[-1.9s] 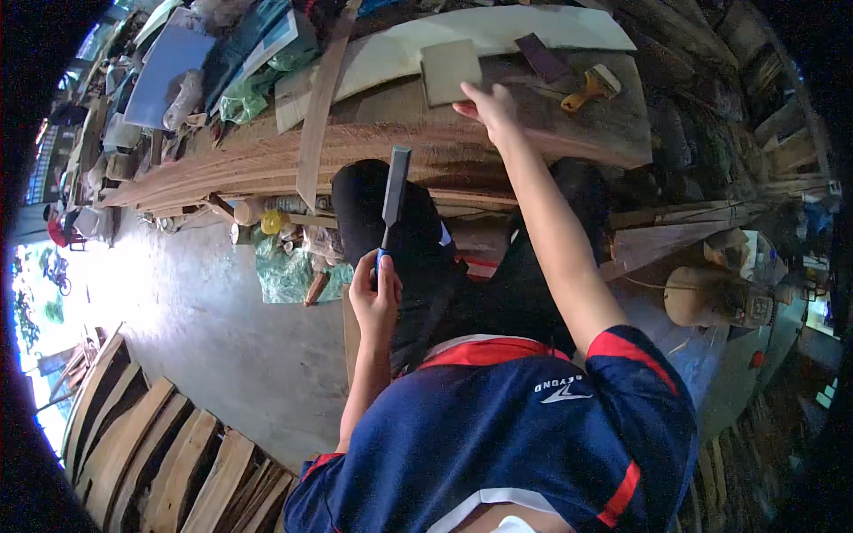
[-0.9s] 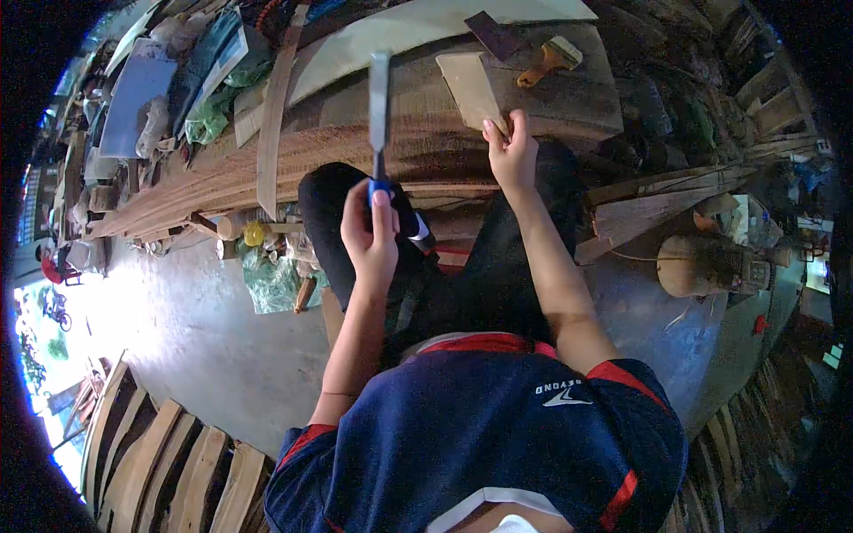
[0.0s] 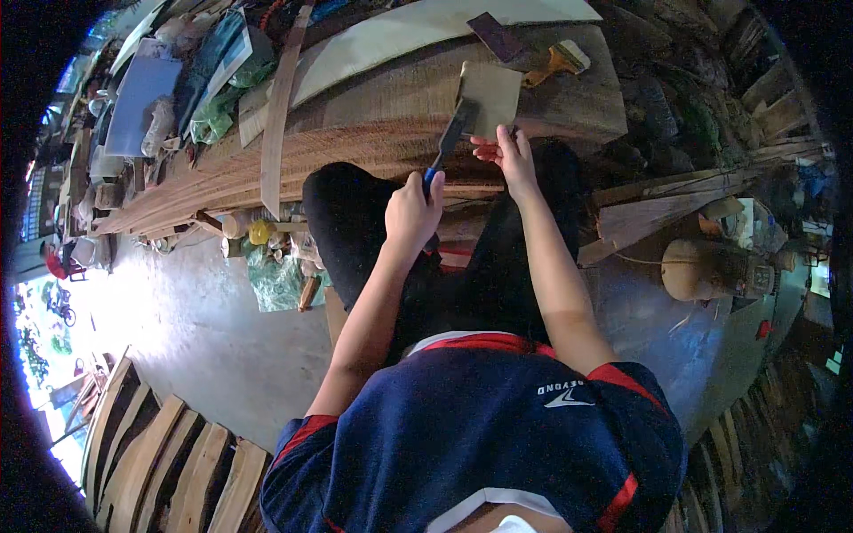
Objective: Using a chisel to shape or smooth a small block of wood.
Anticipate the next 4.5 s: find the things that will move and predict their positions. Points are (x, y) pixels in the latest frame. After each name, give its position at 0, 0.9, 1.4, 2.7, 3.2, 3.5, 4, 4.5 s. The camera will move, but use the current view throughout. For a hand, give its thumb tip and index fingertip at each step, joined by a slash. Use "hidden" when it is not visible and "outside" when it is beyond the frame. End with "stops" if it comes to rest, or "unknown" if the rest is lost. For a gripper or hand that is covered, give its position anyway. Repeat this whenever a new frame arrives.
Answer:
blue-handled chisel: (440, 160) (414, 152) (439, 160) (439, 121) (431, 134) (445, 148) (406, 111) (385, 187)
small rectangular tan block: (490, 101) (476, 107) (465, 103) (467, 98) (465, 100) (466, 108) (464, 107) (458, 116)
left hand: (439, 176)/(420, 190) (417, 177)/(407, 191) (437, 182)/(415, 197) (438, 151)/(418, 162) (434, 160)/(424, 171) (455, 181)/(436, 195) (418, 146)/(409, 163) (394, 213)/(396, 231)

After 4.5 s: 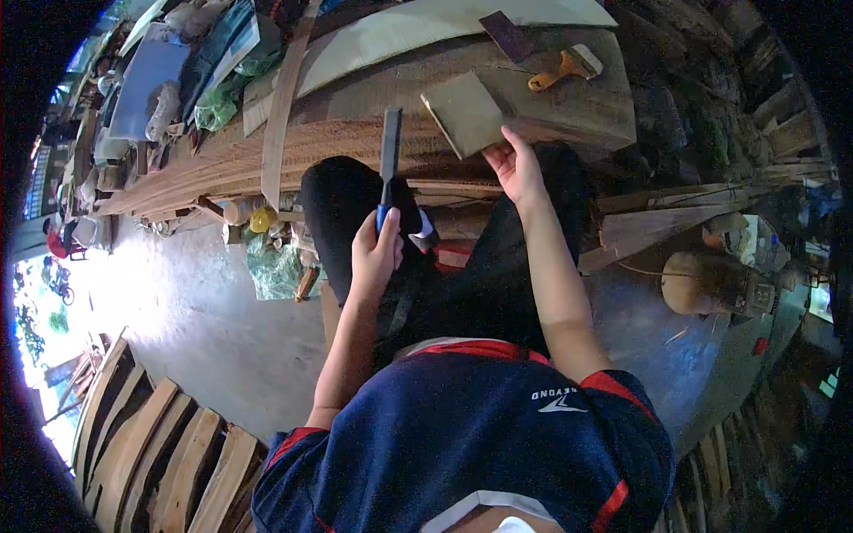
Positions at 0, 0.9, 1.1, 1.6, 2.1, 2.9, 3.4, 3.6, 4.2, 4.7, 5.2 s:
blue-handled chisel: (386, 183) (412, 130) (418, 115) (420, 109) (403, 78) (426, 109) (413, 82) (420, 104) (425, 108) (417, 82) (427, 114)
small rectangular tan block: (465, 115) (466, 98) (462, 88) (462, 84) (463, 85) (466, 83) (465, 86) (465, 84) (463, 85) (467, 85) (460, 83)
left hand: (394, 209)/(395, 227) (413, 164)/(401, 179) (415, 148)/(397, 167) (405, 128)/(392, 139) (396, 113)/(389, 129) (396, 115)/(397, 139) (403, 114)/(396, 136) (410, 125)/(402, 141) (408, 131)/(401, 147) (406, 116)/(403, 135) (426, 138)/(405, 155)
right hand: (507, 128)/(503, 127) (474, 111)/(488, 98) (474, 104)/(491, 91) (473, 97)/(490, 81) (473, 103)/(491, 85) (472, 101)/(492, 87) (477, 100)/(490, 91) (477, 93)/(495, 84) (476, 96)/(497, 85) (478, 93)/(501, 80) (475, 91)/(493, 85)

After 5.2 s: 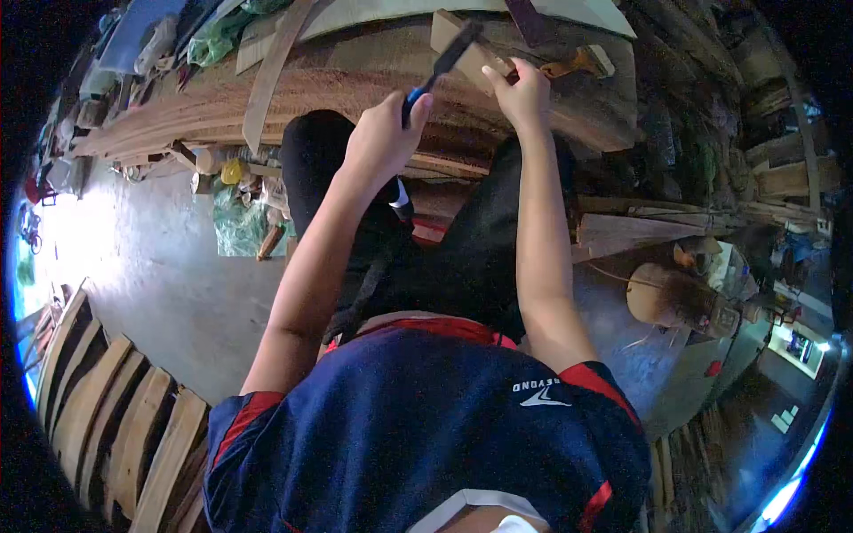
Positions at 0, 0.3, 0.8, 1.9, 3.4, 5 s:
blue-handled chisel: (435, 76) (440, 58) (432, 70) (418, 63) (414, 154) (410, 197)
left hand: (430, 99)/(403, 113) (434, 91)/(409, 105) (417, 95)/(406, 119) (418, 79)/(385, 94) (419, 195)/(411, 174) (406, 172)/(429, 186)

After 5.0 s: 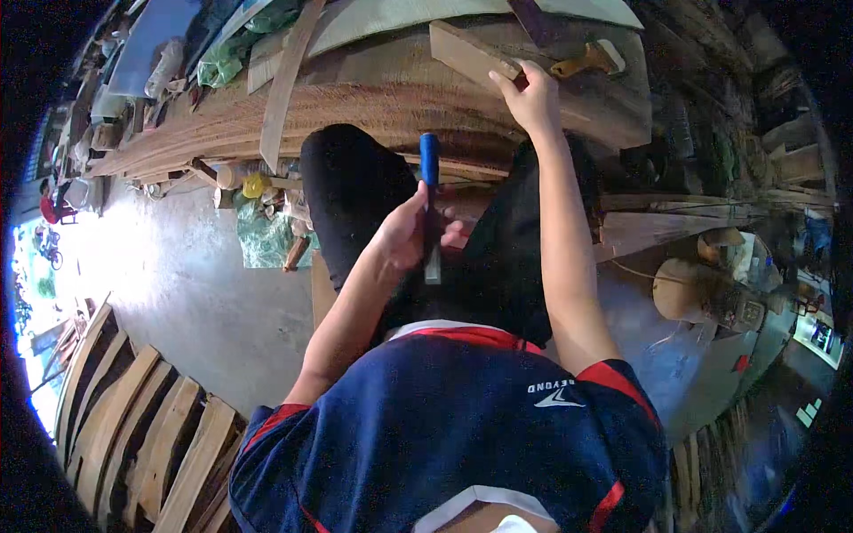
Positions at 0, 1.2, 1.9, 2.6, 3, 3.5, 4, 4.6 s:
blue-handled chisel: (431, 207) (425, 73) (393, 47) (398, 72) (411, 65) (325, 186) (372, 199) (382, 205)
small rectangular tan block: (475, 59) (473, 62) (465, 60) (460, 59) (467, 60) (456, 63) (471, 107) (505, 140)
left hand: (425, 182)/(448, 195) (420, 63)/(414, 98) (394, 47)/(383, 58) (401, 58)/(390, 73) (403, 61)/(391, 82) (331, 183)/(344, 198) (361, 205)/(360, 177) (341, 210)/(388, 201)
right hand: (489, 72)/(507, 67) (485, 70)/(509, 57) (479, 68)/(503, 54) (476, 70)/(499, 56) (479, 68)/(503, 55) (475, 81)/(488, 74) (517, 147)/(506, 120) (523, 172)/(531, 158)

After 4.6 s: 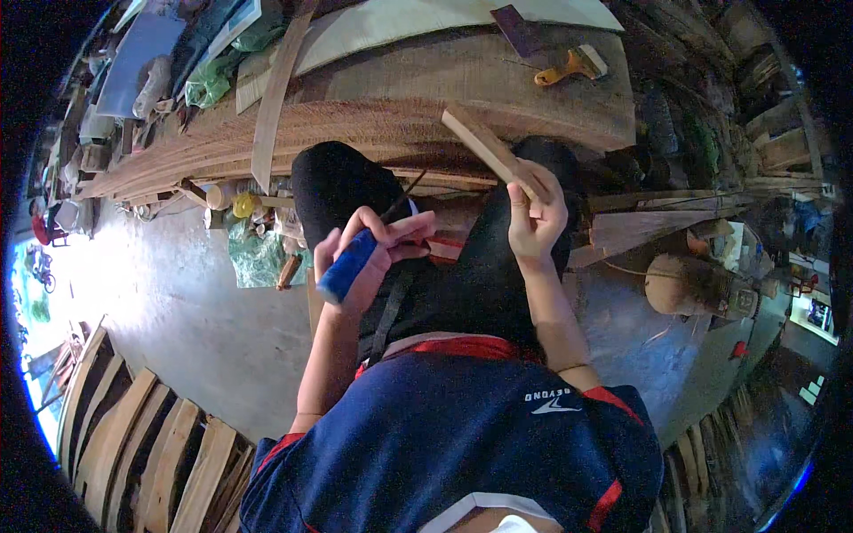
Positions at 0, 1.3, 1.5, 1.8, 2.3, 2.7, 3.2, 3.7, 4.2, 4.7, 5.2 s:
blue-handled chisel: (377, 224) (458, 208) (457, 204) (478, 198) (486, 190) (492, 177) (500, 182) (511, 176) (498, 152) (501, 180) (495, 168)
small rectangular tan block: (493, 152) (543, 138) (546, 138) (557, 154) (555, 159) (549, 153) (558, 160) (563, 163) (538, 173) (559, 164) (552, 165)
left hand: (336, 231)/(382, 219) (429, 250)/(458, 205) (427, 246)/(460, 202) (446, 247)/(480, 196) (452, 251)/(484, 193) (459, 243)/(489, 185) (458, 238)/(495, 178) (470, 241)/(507, 178) (462, 230)/(494, 158) (467, 234)/(491, 171) (463, 238)/(488, 171)
right hand: (512, 183)/(520, 169) (620, 195)/(594, 124) (625, 193)/(594, 122) (623, 216)/(606, 147) (618, 206)/(609, 147) (618, 195)/(603, 140) (624, 200)/(603, 143) (632, 205)/(607, 147) (606, 202)/(584, 150) (611, 194)/(594, 146) (590, 194)/(592, 146)

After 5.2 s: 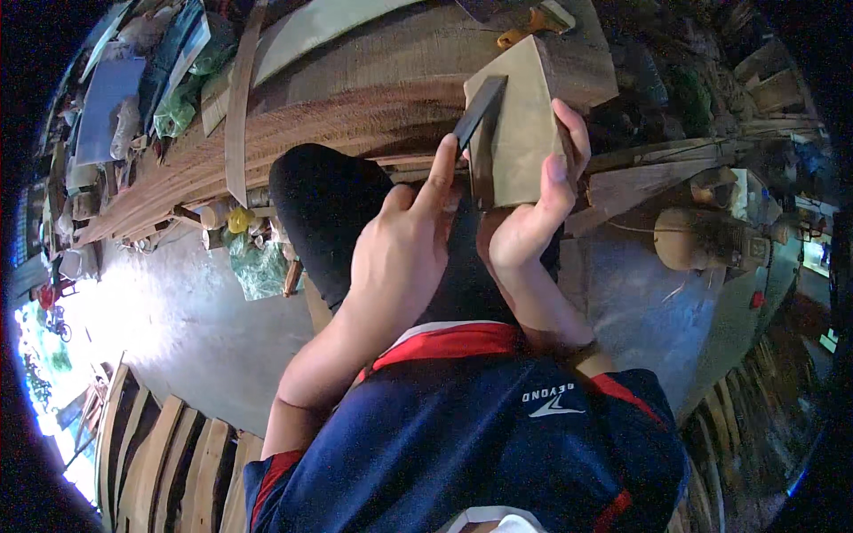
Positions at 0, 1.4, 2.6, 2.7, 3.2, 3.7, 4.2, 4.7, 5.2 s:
blue-handled chisel: (457, 141) (488, 104) (492, 148) (476, 126) (488, 163) (491, 170) (493, 167) (488, 149) (484, 142)
left hand: (437, 220)/(449, 146) (469, 187)/(482, 110) (475, 206)/(475, 142) (472, 195)/(465, 136) (469, 215)/(475, 158) (473, 219)/(477, 167) (477, 222)/(483, 171) (475, 212)/(478, 157) (468, 210)/(472, 153)
right hand: (560, 151)/(557, 99) (590, 147)/(577, 102) (544, 131)/(542, 104) (527, 145)/(528, 114) (528, 139)/(530, 114) (530, 148)/(535, 117) (540, 138)/(543, 109) (536, 137)/(540, 108) (535, 126)/(539, 100)

